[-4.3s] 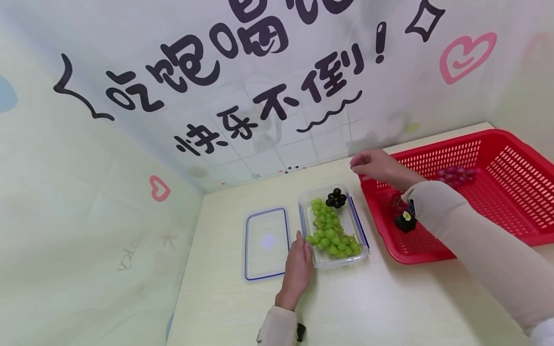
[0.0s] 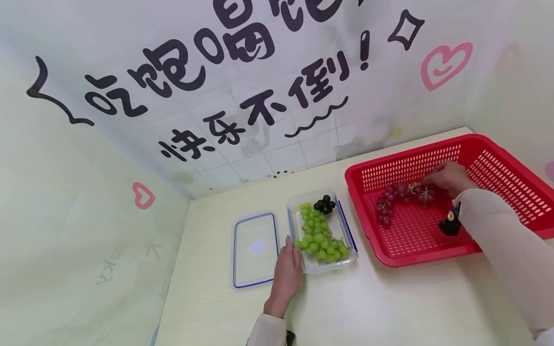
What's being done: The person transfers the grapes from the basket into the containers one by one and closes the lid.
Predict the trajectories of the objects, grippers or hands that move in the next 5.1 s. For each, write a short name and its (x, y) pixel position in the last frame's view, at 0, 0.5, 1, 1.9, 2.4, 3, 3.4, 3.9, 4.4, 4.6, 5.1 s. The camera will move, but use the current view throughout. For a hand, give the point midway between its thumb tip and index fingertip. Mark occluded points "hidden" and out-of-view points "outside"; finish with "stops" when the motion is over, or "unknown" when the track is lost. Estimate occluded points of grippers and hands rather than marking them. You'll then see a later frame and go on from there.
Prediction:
purple-red grape bunch: (431, 188) (421, 178) (409, 166) (342, 192) (329, 207) (325, 219) stops

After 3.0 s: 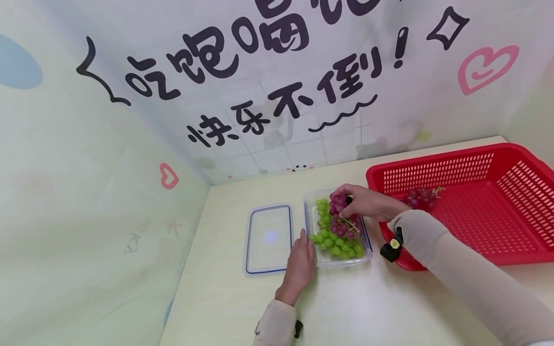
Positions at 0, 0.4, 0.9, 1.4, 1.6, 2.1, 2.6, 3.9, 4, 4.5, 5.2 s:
purple-red grape bunch: (419, 199) (419, 199) (419, 199) (419, 199) (419, 199) (419, 199) (419, 199) (412, 206) (411, 206) (411, 205) (407, 204)
right hand: (328, 207) (327, 209) (335, 193) (378, 173) (400, 178) (406, 194) (400, 194) (393, 195) (393, 194) (395, 194) (391, 194)

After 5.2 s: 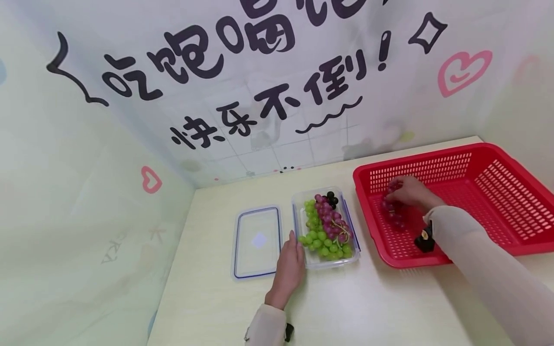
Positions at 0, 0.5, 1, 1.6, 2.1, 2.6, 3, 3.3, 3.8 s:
purple-red grape bunch: (394, 207) (387, 203) (379, 195) (372, 189) (357, 186) (336, 198) (323, 204) (315, 205) (305, 212)
right hand: (376, 194) (371, 190) (364, 184) (356, 175) (339, 174) (319, 185) (306, 194) (298, 197) (289, 205)

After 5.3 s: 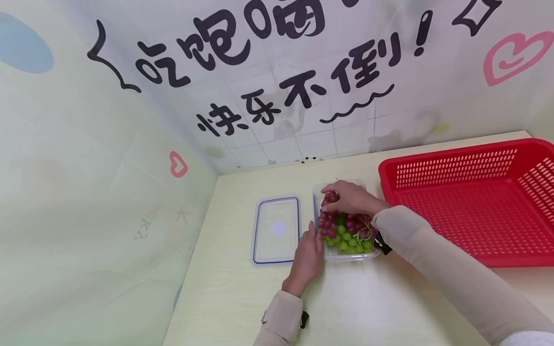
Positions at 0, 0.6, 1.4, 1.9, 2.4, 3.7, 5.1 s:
left hand: (308, 227) (308, 228) (308, 227) (307, 226) (286, 219) (240, 221) (248, 230)
right hand: (314, 199) (316, 201) (315, 198) (320, 194) (317, 190) (275, 220) (281, 227)

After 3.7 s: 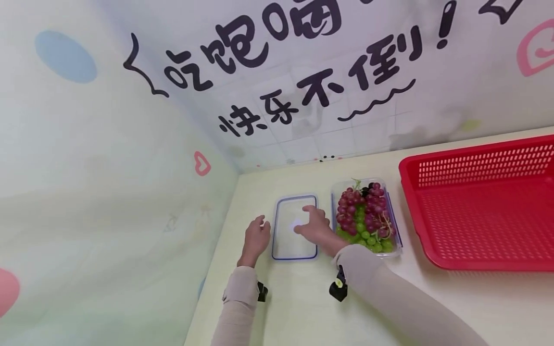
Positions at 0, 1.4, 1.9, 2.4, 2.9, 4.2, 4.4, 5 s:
clear lid with blue rim: (295, 228) (294, 230) (292, 232) (290, 232) (287, 232) (300, 209) (308, 203) (323, 185)
left hand: (259, 218) (266, 227) (265, 228) (262, 228) (260, 229) (268, 208) (274, 203) (286, 187)
right hand: (292, 217) (299, 224) (302, 225) (303, 230) (300, 225) (317, 194) (325, 188) (344, 172)

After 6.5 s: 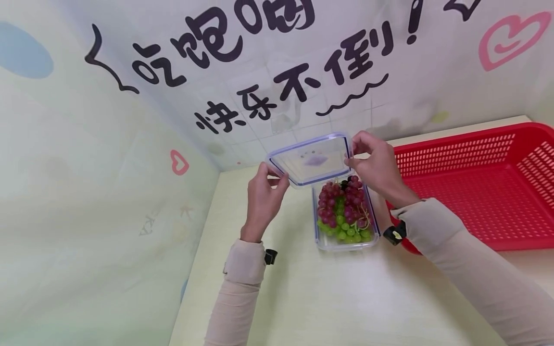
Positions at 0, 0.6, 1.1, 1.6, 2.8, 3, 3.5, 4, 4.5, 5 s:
clear lid with blue rim: (312, 160) (320, 170) (329, 174) (332, 181) (341, 203) stops
left hand: (275, 176) (286, 180) (294, 182) (301, 183) (309, 205) (309, 207) (305, 206) (307, 189) stops
right hand: (340, 156) (346, 164) (353, 169) (352, 175) (347, 180) stops

